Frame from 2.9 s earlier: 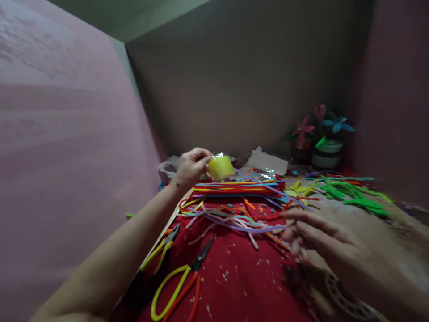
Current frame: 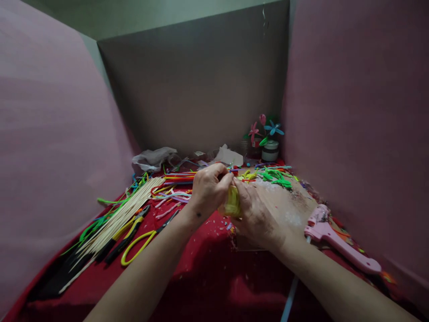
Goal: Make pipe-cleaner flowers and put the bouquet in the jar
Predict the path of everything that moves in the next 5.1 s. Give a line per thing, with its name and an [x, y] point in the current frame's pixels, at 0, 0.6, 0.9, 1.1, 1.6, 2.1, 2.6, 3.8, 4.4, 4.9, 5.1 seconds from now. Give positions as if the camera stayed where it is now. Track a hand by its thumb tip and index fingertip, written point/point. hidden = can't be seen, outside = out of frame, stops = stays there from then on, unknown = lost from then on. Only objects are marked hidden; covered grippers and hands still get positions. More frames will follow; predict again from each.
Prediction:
plastic-wrapped pack of yellow tape rolls: [232, 200] [245, 187] [244, 190] [241, 195] [246, 190] [243, 197] [240, 198] [244, 195] [240, 203] [267, 179] [262, 181]
single yellow tape roll with white core: hidden hidden hidden hidden hidden hidden hidden hidden [220, 182] [232, 195] [247, 206]
left hand: [229, 175]/[230, 183] [215, 185]/[213, 189] [211, 174]/[205, 171] [244, 192]/[240, 184] [252, 211]/[252, 214] [236, 199]/[239, 197] [228, 204]/[232, 206] [232, 200]/[234, 198] [210, 182]/[212, 182] [223, 202]/[226, 205] [238, 213]/[244, 211]
right hand: [233, 209]/[232, 182] [234, 199]/[249, 174] [232, 203]/[247, 174] [232, 204]/[247, 174] [239, 202]/[242, 179] [234, 205]/[244, 181] [237, 209]/[241, 184] [239, 207]/[246, 181] [232, 210]/[247, 184] [255, 186]/[270, 168] [252, 191]/[266, 169]

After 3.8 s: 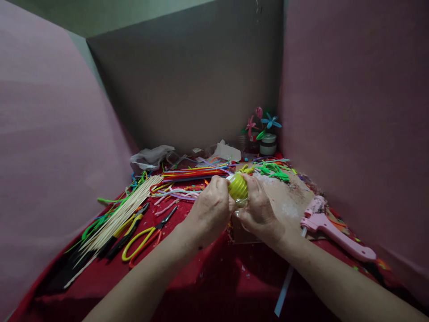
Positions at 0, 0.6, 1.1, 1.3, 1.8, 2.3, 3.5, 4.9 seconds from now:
plastic-wrapped pack of yellow tape rolls: [238, 189] [234, 197] [261, 172] [255, 175] [242, 182] [232, 192] [222, 198] [221, 198]
single yellow tape roll with white core: hidden [214, 177] [227, 190] [242, 200] [240, 211] stops
left hand: [226, 194]/[228, 193] [204, 178]/[207, 178] [218, 197]/[222, 199] [234, 208]/[240, 205] [240, 199]/[237, 182] [238, 211]/[233, 181] [216, 215]/[225, 185] [214, 214]/[224, 185]
right hand: [234, 201]/[239, 175] [227, 205]/[240, 178] [248, 179]/[264, 162] [245, 185]/[260, 162] [238, 194]/[246, 169] [235, 205]/[240, 181] [225, 217]/[231, 192] [222, 218]/[233, 194]

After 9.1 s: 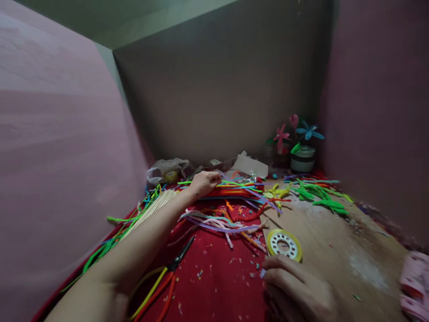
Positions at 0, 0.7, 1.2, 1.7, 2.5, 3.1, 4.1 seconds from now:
single yellow tape roll with white core: [284, 246] [284, 246] [284, 246] [284, 246] [284, 246] [284, 246] [285, 237]
long lime-green pipe cleaner: [225, 184] [223, 197] [226, 211] [225, 203] [218, 216] stops
left hand: [220, 180]/[220, 182] [216, 200]/[216, 203] [223, 211]/[222, 213] [230, 201]/[233, 202] [268, 250]/[275, 240] [253, 228]/[259, 222] [272, 245]/[269, 212]
right hand: [275, 282]/[264, 285] outside unknown

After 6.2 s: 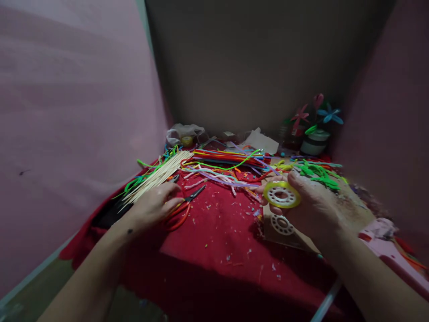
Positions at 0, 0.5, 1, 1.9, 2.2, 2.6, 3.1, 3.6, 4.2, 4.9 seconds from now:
single yellow tape roll with white core: [282, 195] [279, 196] [283, 195] [283, 197] [284, 197] [277, 193] [268, 203] [289, 194] [283, 195] [277, 194]
scissors with yellow and red handles: [180, 209] [178, 219] [241, 231] [244, 231] [243, 234] [244, 233] [231, 213] [248, 232] [246, 234] [247, 240]
left hand: [183, 199]/[182, 198] [185, 223]/[186, 217] [238, 236]/[246, 213] [237, 232]/[248, 214] [241, 238]/[250, 220] [244, 237]/[252, 221] [246, 218]/[247, 204] [241, 235]/[254, 219] [240, 236]/[252, 222] [256, 247]/[262, 244]
right hand: [289, 174]/[278, 183] [285, 185]/[271, 181] [291, 189]/[269, 178] [289, 193]/[267, 186] [287, 197]/[269, 187] [281, 197]/[267, 185] [274, 204]/[263, 192] [291, 194]/[274, 182] [287, 199]/[272, 185] [281, 199]/[269, 186]

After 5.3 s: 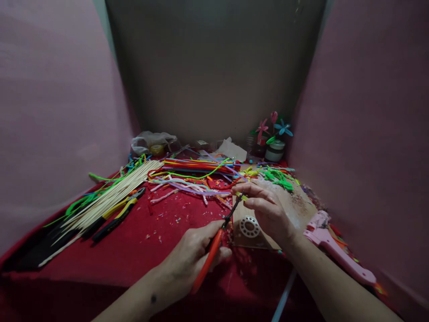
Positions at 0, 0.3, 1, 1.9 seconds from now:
single yellow tape roll with white core: [243, 198] [255, 199] [251, 201] [249, 209]
scissors with yellow and red handles: [216, 243] [181, 215] hidden [153, 210]
left hand: [230, 243]/[232, 235] [195, 217]/[193, 205] unknown
right hand: [245, 206]/[234, 194] [258, 198]/[242, 190] [258, 190]/[242, 195] [252, 194]/[241, 204]

